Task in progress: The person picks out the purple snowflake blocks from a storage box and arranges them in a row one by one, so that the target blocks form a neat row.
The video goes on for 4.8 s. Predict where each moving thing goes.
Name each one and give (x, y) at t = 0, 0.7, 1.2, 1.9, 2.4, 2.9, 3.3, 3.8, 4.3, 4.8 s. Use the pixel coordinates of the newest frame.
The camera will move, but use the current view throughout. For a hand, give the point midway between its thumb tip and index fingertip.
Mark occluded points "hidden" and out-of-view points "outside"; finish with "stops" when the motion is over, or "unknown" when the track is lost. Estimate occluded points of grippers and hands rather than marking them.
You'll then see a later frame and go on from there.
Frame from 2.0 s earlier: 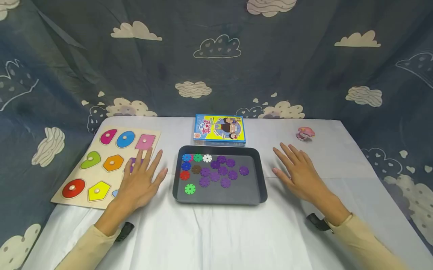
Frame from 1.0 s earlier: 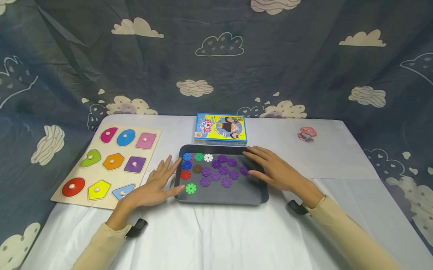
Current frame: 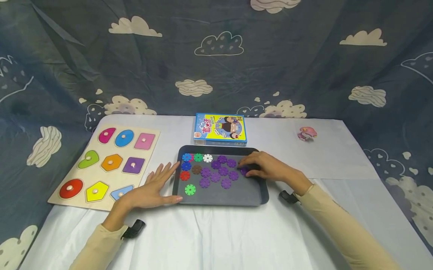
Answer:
purple snowflake block: (244, 172) (244, 171) (244, 170) (258, 157) (268, 157) (272, 161) stops
right hand: (247, 170) (249, 172) (250, 171) (264, 155) (274, 155) (278, 159) (277, 159) (276, 159) (276, 159) (275, 154)

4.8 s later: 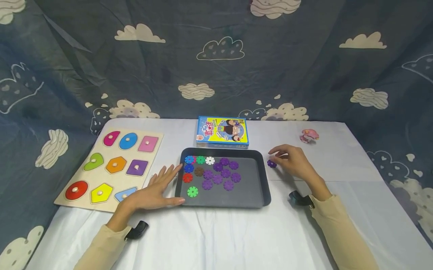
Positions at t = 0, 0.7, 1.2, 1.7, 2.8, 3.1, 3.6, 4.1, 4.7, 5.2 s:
purple snowflake block: (235, 178) (235, 178) (235, 178) (235, 178) (236, 178) (238, 178) (238, 174) (248, 165) (267, 157) (278, 158)
right hand: (277, 156) (259, 164) (250, 172) (243, 175) (242, 178) (243, 179) (244, 173) (254, 163) (273, 156) (284, 157)

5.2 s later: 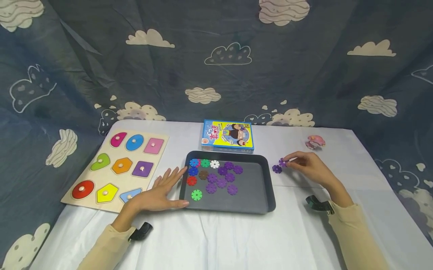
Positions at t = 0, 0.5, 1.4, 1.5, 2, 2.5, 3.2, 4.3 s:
right hand: (290, 162) (294, 167) (293, 169) (293, 168) (295, 165) (285, 164) (266, 169) (246, 170)

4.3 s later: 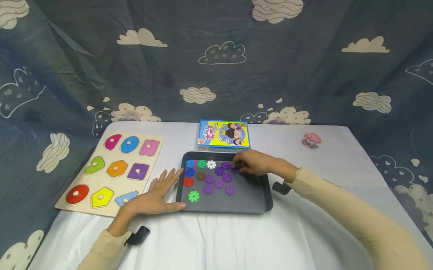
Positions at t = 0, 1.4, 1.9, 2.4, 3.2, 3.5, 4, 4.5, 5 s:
purple snowflake block: (235, 170) (238, 174) (237, 173) (245, 166) (275, 160) (282, 161) (293, 165) stops
right hand: (243, 169) (244, 176) (242, 172) (252, 165) (281, 160) (289, 160) (297, 163) stops

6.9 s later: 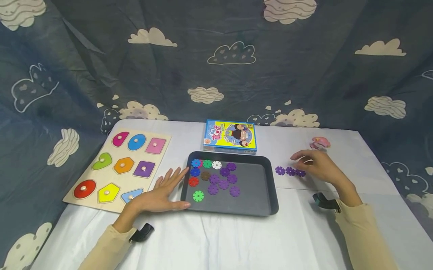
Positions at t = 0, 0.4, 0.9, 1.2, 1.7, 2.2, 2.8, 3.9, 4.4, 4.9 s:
purple snowflake block: (232, 178) (232, 178) (232, 178) (232, 178) (232, 178) (232, 178) (232, 179) (234, 177) (249, 169) (272, 165)
right hand: (298, 162) (286, 159) (266, 166) (257, 169) (246, 174) (240, 178) (240, 178) (241, 177) (254, 169) (277, 164)

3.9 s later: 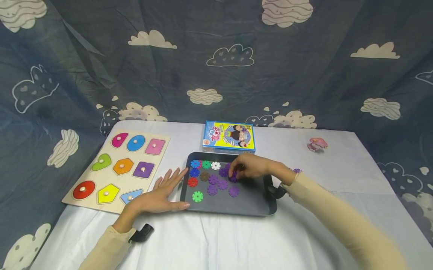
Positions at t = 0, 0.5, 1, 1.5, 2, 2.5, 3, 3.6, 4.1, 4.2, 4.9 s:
purple snowflake block: (233, 177) (247, 169) (270, 166) (296, 163) (306, 170) (309, 171) stops
right hand: (239, 177) (252, 169) (275, 164) (300, 162) (310, 167) (313, 169) (314, 169) (313, 170) (312, 170) (312, 169) (306, 162)

